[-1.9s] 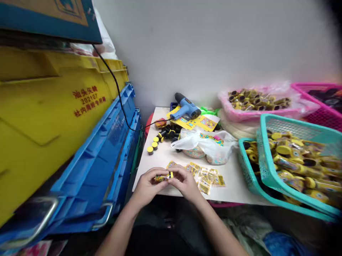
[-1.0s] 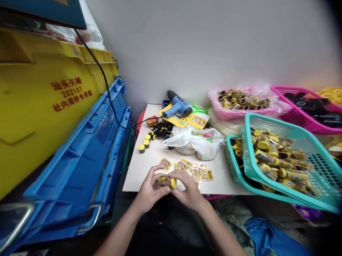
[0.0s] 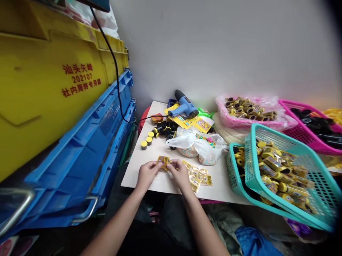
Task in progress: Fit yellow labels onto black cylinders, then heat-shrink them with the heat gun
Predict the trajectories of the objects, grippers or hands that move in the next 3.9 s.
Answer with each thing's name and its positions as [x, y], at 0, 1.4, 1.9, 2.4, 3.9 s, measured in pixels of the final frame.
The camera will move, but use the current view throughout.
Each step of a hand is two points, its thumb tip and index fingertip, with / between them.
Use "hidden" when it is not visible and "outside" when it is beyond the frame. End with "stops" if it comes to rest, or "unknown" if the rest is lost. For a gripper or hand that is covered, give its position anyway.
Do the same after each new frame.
black cylinder with yellow cap: [144, 145] [142, 145] [159, 158] [162, 172] [255, 158]
yellow label sleeve: [164, 162] [134, 163] [141, 165] [156, 174] [251, 155]
left hand: [162, 163]/[160, 167] [134, 162]/[135, 159] [140, 163]/[143, 160] [156, 173]/[158, 168] [167, 169]/[168, 165]
right hand: [168, 162]/[169, 162] [139, 147]/[140, 142] [164, 155]/[158, 156] [164, 173]/[160, 168] [237, 167]/[261, 156]

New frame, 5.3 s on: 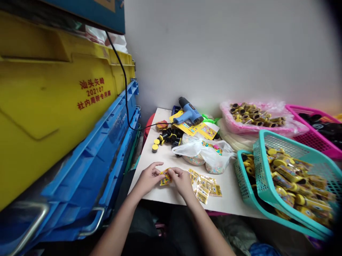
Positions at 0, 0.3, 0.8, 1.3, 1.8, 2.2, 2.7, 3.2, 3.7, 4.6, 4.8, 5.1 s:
black cylinder with yellow cap: [155, 149] [155, 149] [155, 147] [162, 172] [170, 184] [177, 187] hidden hidden hidden hidden hidden hidden
yellow label sleeve: [165, 174] [164, 168] [139, 168] [151, 174] [167, 185] [177, 188] hidden hidden hidden hidden hidden hidden
black cylinder with yellow cap: hidden hidden hidden hidden hidden hidden hidden [175, 150] [178, 163] [178, 180] [176, 181] [174, 184]
yellow label sleeve: hidden hidden hidden hidden [167, 171] [167, 171] [167, 171] [161, 167] [157, 170] [174, 182] [174, 182] [171, 187]
left hand: [164, 176]/[164, 165] [166, 171]/[161, 161] [138, 167]/[138, 165] [148, 171]/[150, 169] [175, 190]/[172, 181] [188, 194]/[182, 184] [163, 173]/[161, 168] [159, 169]/[154, 161] [160, 171]/[156, 164] [170, 179]/[170, 175] [173, 184]/[172, 178] [177, 190]/[175, 180]
right hand: [170, 170]/[169, 172] [168, 166]/[165, 167] [151, 143]/[155, 139] [165, 171]/[165, 167] [182, 179]/[169, 176] [192, 184]/[177, 174] [276, 168]/[313, 158] [170, 149]/[173, 144] [173, 163]/[174, 158] [181, 181]/[179, 177] [177, 188]/[175, 178] [180, 180]/[168, 176]

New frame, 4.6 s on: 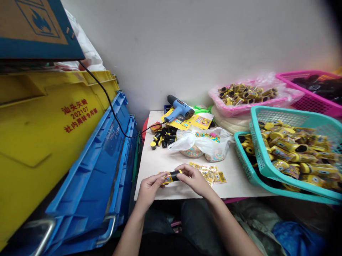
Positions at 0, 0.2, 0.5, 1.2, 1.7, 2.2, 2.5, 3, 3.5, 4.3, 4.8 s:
black cylinder with yellow cap: [174, 176] [172, 177] [171, 180] [201, 168] hidden hidden hidden hidden hidden hidden hidden
yellow label sleeve: [166, 178] [165, 178] [163, 183] [195, 167] hidden hidden hidden hidden hidden hidden hidden
black cylinder with yellow cap: hidden hidden hidden hidden hidden [167, 137] [173, 163] [179, 173] [189, 175] [179, 173] [174, 181]
yellow label sleeve: hidden hidden hidden hidden [160, 176] [156, 176] [153, 168] [169, 173] [171, 176] [170, 175] [167, 183]
left hand: [166, 177]/[168, 173] [169, 181]/[169, 175] [173, 185]/[171, 177] [173, 179]/[172, 168] [162, 177]/[161, 177] [158, 175]/[157, 174] [155, 170]/[152, 165] [167, 175]/[166, 172] [168, 175]/[167, 173] [165, 174]/[167, 172] [176, 185]/[174, 177]
right hand: [176, 176]/[175, 173] [172, 183]/[171, 174] [175, 175]/[165, 174] [206, 182]/[209, 168] [170, 160]/[172, 157] [159, 139]/[162, 134] [167, 157]/[167, 158] [170, 172]/[174, 177] [189, 166]/[184, 169] [179, 176]/[181, 169] [178, 177]/[170, 172]

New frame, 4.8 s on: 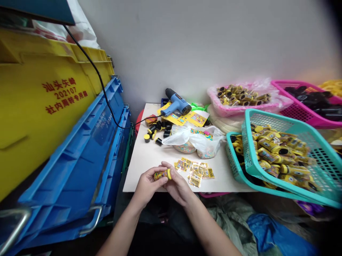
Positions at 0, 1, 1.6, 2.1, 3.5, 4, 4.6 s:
black cylinder with yellow cap: hidden hidden hidden hidden [167, 149] [174, 166] [175, 174]
yellow label sleeve: hidden hidden hidden [195, 165] [152, 173] [158, 169] [166, 175]
left hand: [168, 178]/[167, 171] [179, 176]/[181, 171] [179, 174]/[177, 162] [151, 129]/[151, 125] [153, 172]/[149, 165] [156, 170]/[155, 167] [170, 175]/[168, 170]
right hand: [171, 170]/[162, 165] [275, 153]/[290, 139] [184, 156]/[186, 154] [196, 163]/[196, 159] [161, 154]/[163, 149] [171, 166]/[174, 160] [174, 177]/[177, 171]

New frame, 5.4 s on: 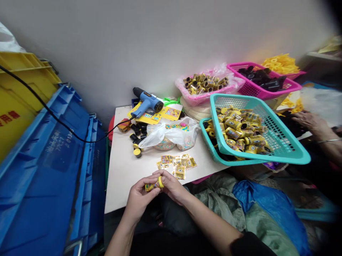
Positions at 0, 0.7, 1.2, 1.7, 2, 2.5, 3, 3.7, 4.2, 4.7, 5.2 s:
black cylinder with yellow cap: [138, 153] [138, 153] [138, 153] [138, 153] [138, 153] [138, 154] [150, 171] [151, 180] [161, 181] hidden hidden
yellow label sleeve: [161, 164] [161, 164] [158, 172] [148, 169] [134, 175] [128, 181] [135, 179] [142, 184] [154, 180] hidden hidden
yellow label sleeve: hidden hidden hidden hidden hidden hidden hidden hidden hidden [160, 171] [152, 176]
left hand: [159, 189]/[155, 183] [160, 168]/[160, 162] [160, 175]/[158, 172] [146, 170]/[145, 164] [135, 175]/[134, 168] [127, 181]/[127, 177] [132, 179]/[134, 175] [151, 186]/[149, 177] [155, 179]/[152, 165] [161, 181]/[164, 173] [149, 188]/[151, 180]
right hand: [160, 177]/[152, 175] [190, 148]/[190, 143] [164, 159]/[167, 157] [152, 166]/[150, 160] [138, 172]/[139, 160] [129, 159]/[132, 154] [150, 167]/[151, 166] [154, 174]/[145, 175] [164, 186]/[160, 171] [168, 150]/[172, 149] [154, 187]/[154, 176]

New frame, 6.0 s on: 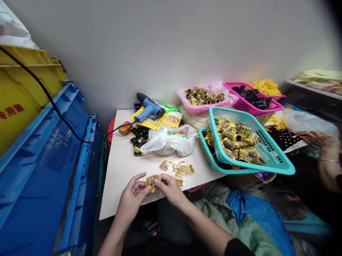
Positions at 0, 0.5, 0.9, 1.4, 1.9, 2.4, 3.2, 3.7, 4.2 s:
black cylinder with yellow cap: [137, 150] [137, 150] [137, 150] [137, 160] [151, 180] [148, 190] [161, 194] [247, 132] hidden
yellow label sleeve: [152, 182] [138, 187] [124, 185] [125, 186] [137, 187] [141, 192] [154, 195] [240, 131] hidden
left hand: [151, 186]/[146, 176] [137, 189]/[131, 175] [124, 185]/[118, 183] [126, 185]/[121, 183] [137, 184]/[138, 183] [148, 191]/[148, 185] [167, 196]/[161, 179] [165, 185]/[166, 177] [164, 187]/[165, 178]
right hand: [154, 181]/[155, 185] [137, 186]/[138, 183] [129, 169]/[128, 162] [135, 163]/[136, 154] [154, 174]/[151, 177] [151, 189]/[147, 182] [166, 204]/[155, 184] [225, 144]/[252, 124] [166, 162]/[169, 160]

